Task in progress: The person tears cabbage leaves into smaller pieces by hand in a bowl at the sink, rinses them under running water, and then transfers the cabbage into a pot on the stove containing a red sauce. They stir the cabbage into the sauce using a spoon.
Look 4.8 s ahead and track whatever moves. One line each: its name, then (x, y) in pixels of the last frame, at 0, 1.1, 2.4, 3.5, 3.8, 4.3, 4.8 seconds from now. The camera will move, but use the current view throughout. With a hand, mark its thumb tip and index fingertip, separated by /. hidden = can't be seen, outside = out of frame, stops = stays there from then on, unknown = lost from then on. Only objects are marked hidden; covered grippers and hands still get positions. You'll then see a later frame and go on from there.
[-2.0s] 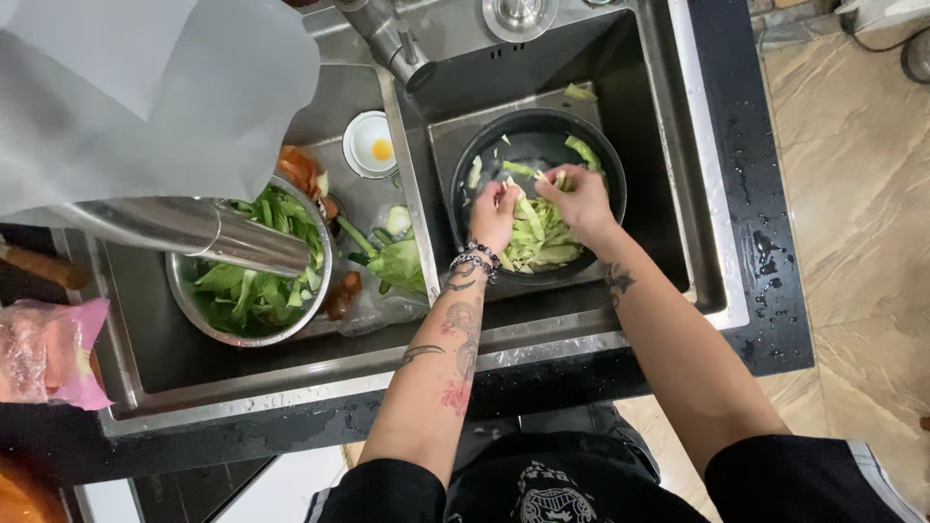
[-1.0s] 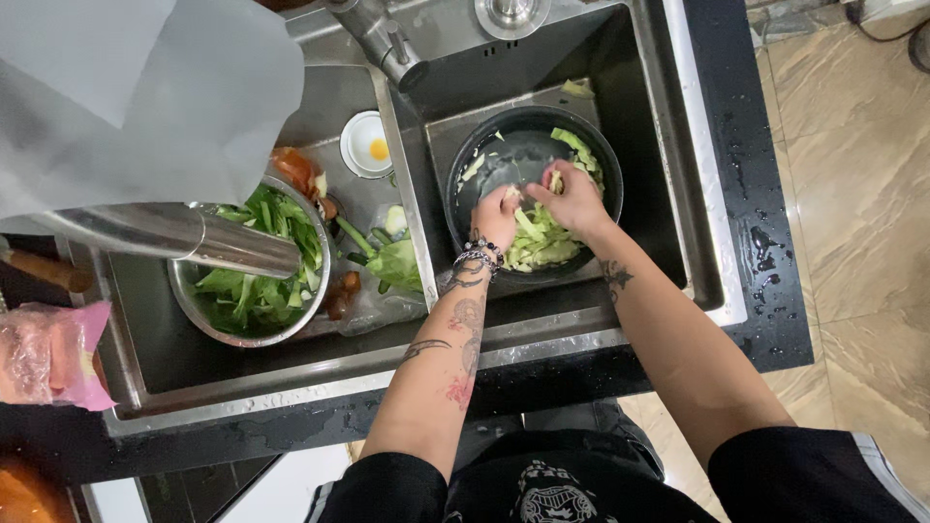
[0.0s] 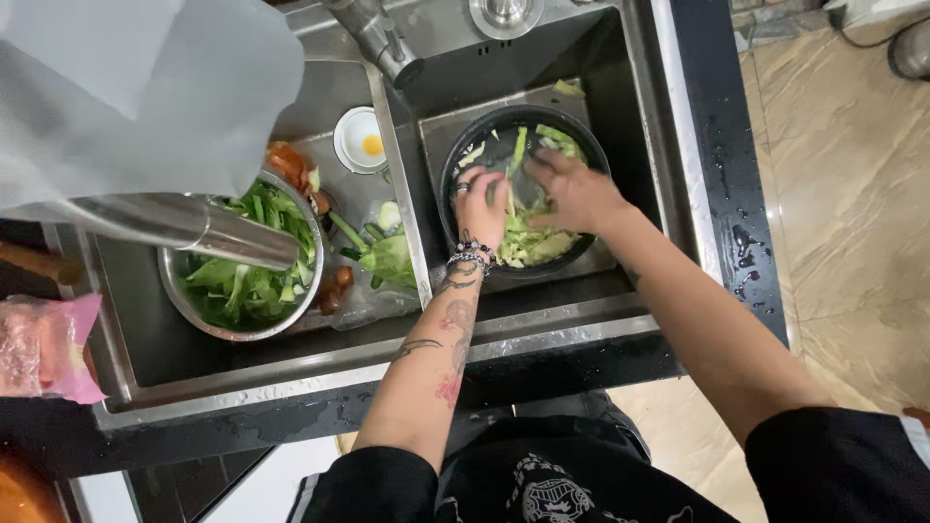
pile of cabbage pieces: (530, 224) (514, 190) (510, 190) (509, 183) (513, 184) stops
left hand: (500, 185)/(494, 175) (498, 177)/(482, 169) (496, 167)/(492, 179) (486, 169)/(480, 159) (501, 176)/(494, 169) (494, 179)/(501, 177) (517, 186)/(512, 180)
right hand: (531, 219)/(527, 166) (508, 180)/(512, 183) (503, 181)/(501, 189) (506, 181)/(499, 175) (505, 184)/(506, 176) (529, 173)/(535, 163) (506, 199)/(510, 191)

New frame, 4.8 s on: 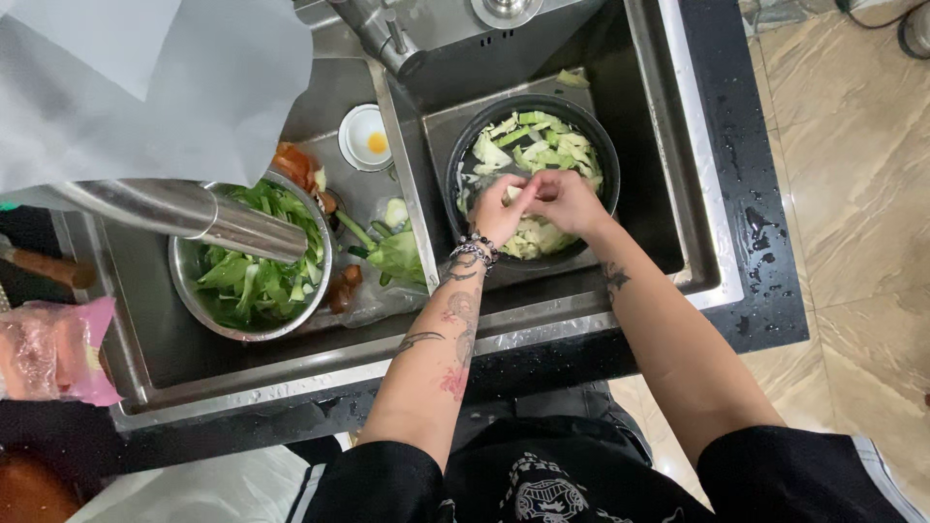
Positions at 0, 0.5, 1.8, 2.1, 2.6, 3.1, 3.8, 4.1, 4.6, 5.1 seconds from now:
pile of cabbage pieces: (533, 186) (529, 183) (527, 173) stops
left hand: (534, 187)/(529, 181) (510, 189)/(509, 168) (511, 177)/(509, 178) (506, 174)/(507, 174) (508, 185)/(501, 184) (510, 181)/(499, 174) (520, 189)/(509, 181) (522, 191)/(509, 190) (512, 173)/(501, 200) (510, 184)/(503, 188)
right hand: (523, 201)/(527, 193) (519, 198)/(539, 154) (527, 177)/(522, 178) (519, 178)/(518, 180) (514, 188)/(525, 178) (535, 180)/(544, 175) (530, 167)/(545, 141) (515, 189)/(517, 178) (525, 181)/(526, 167) (517, 183)/(526, 184)

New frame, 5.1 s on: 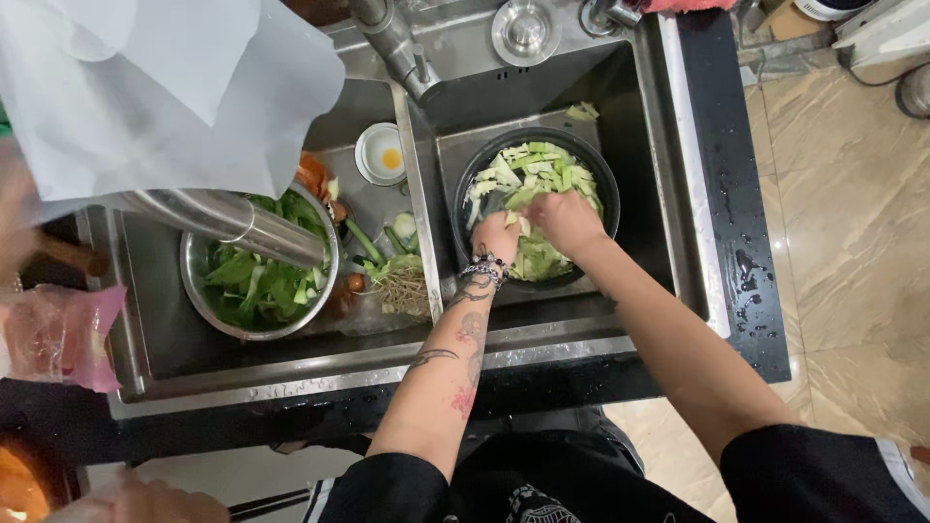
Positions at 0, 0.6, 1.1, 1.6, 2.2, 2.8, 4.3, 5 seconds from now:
pile of cabbage pieces: (535, 203) (530, 205) (535, 229) (544, 230) (547, 244) (544, 245) (549, 248) (553, 242)
left hand: (523, 215)/(516, 218) (519, 224)/(508, 196) (532, 226)/(514, 181) (528, 226)/(524, 186) (538, 224)/(522, 218) (520, 217)/(521, 225) (540, 225)/(541, 228) (538, 243)/(537, 216)
right hand: (530, 216)/(539, 217) (533, 225)/(527, 163) (538, 239)/(547, 226) (542, 221)/(543, 190) (548, 210)/(567, 196) (527, 233)/(533, 220) (542, 237)/(544, 228) (568, 225)/(565, 210)

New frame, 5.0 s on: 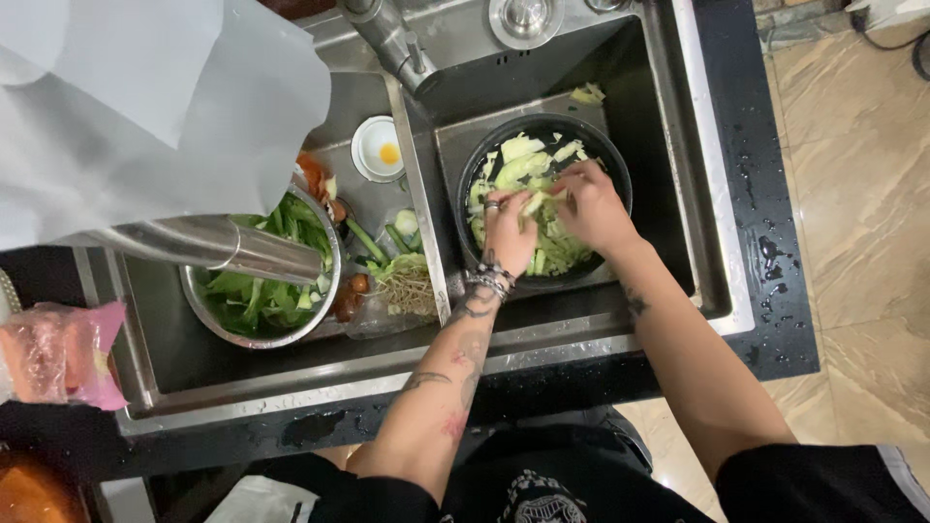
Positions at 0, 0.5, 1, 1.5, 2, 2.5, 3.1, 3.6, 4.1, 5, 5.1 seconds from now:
pile of cabbage pieces: (541, 218) (542, 229) (541, 230) (540, 236) (539, 239) (540, 238) (540, 239) (533, 241) (528, 238) (527, 229) (528, 228)
pale cabbage chunk: hidden hidden hidden hidden hidden hidden hidden hidden (512, 208) (534, 195) (534, 194)
left hand: (526, 219)/(524, 192) (524, 209)/(505, 148) (507, 169)/(508, 165) (522, 191)/(522, 188) (524, 197)/(527, 187) (524, 195)/(524, 193) (518, 202)/(514, 197) (536, 196)/(512, 194) (502, 170)/(510, 190) (527, 189)/(525, 193) (526, 191)/(526, 196)
right hand: (554, 199)/(550, 183) (525, 180)/(527, 143) (529, 185)/(535, 164) (534, 189)/(534, 188) (542, 183)/(538, 190) (533, 209)/(527, 175) (553, 184)/(543, 173) (538, 193)/(537, 185) (513, 203)/(516, 200) (525, 206)/(533, 191) (528, 203)/(531, 195)

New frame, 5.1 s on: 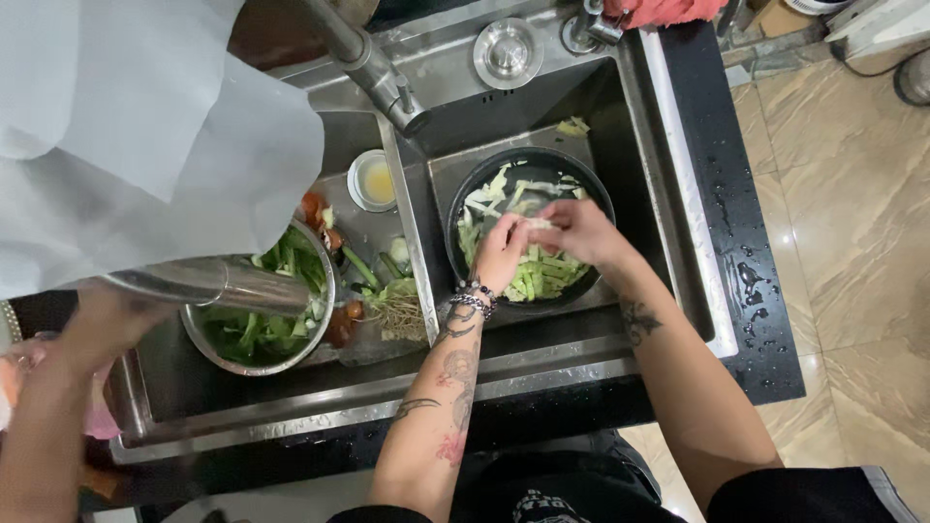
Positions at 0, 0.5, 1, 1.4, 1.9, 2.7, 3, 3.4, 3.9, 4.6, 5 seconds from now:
black pot: (530, 230) (530, 230) (530, 230) (530, 230) (530, 230) (530, 230) (530, 230) (530, 230) (530, 230) (537, 251) (532, 238)
pile of cabbage pieces: (533, 259) (540, 253) (540, 251) (530, 260) (537, 260) (552, 270) (543, 273) (539, 279) (531, 284) (522, 312) (521, 290)
pale cabbage chunk: (538, 224) (546, 181) (570, 132) stops
left hand: (530, 222)/(530, 227) (497, 237)/(507, 216) (502, 239)/(513, 210) (532, 265)/(515, 209) (495, 268)/(477, 228) (516, 243)/(499, 200) (507, 255)/(522, 232) (526, 262)/(531, 239) (531, 280)/(527, 261) (491, 334)/(521, 298) (485, 312)/(512, 291)
right hand: (532, 234)/(535, 226) (559, 193)/(570, 191) (557, 183)/(560, 157) (528, 279)/(540, 230) (534, 212)/(545, 188) (536, 226)/(539, 197) (530, 236)/(536, 211) (528, 250)/(532, 239) (522, 270)/(528, 258) (523, 348)/(539, 301) (526, 328)/(539, 296)

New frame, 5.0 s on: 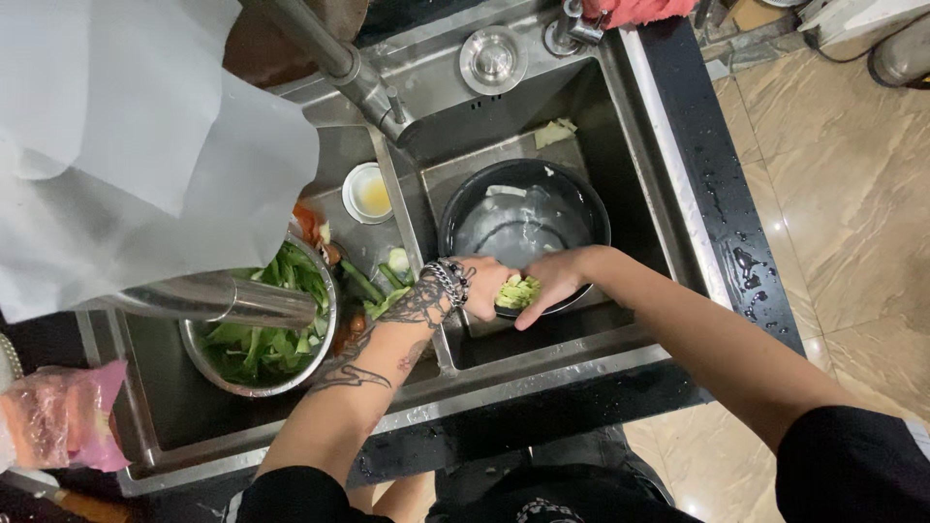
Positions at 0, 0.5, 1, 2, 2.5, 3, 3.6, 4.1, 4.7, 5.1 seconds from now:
black pot: (525, 238) (513, 230) (512, 234) (512, 233) (511, 237) (516, 258) (510, 270) (517, 255) (520, 232) (521, 224)
pile of cabbage pieces: (517, 292) (527, 281) (534, 278) (524, 285) (523, 269) (539, 261) (536, 236) (545, 213) (531, 287) (531, 255)
left hand: (484, 316)/(509, 293) (470, 302)/(510, 273) (471, 309)/(510, 278) (466, 299)/(477, 288) (463, 283)/(468, 277) (476, 273)/(478, 265) (476, 245)/(479, 240) (484, 229)/(488, 215) (499, 317)/(511, 276) (508, 224)/(509, 213)
right hand: (525, 329)/(536, 297) (496, 223)/(508, 208) (498, 228)/(489, 183) (501, 266)/(500, 280) (514, 255)/(511, 274) (518, 249)/(519, 274) (514, 239)/(516, 264) (518, 204)/(516, 227) (508, 261)/(518, 267) (519, 203)/(522, 199)

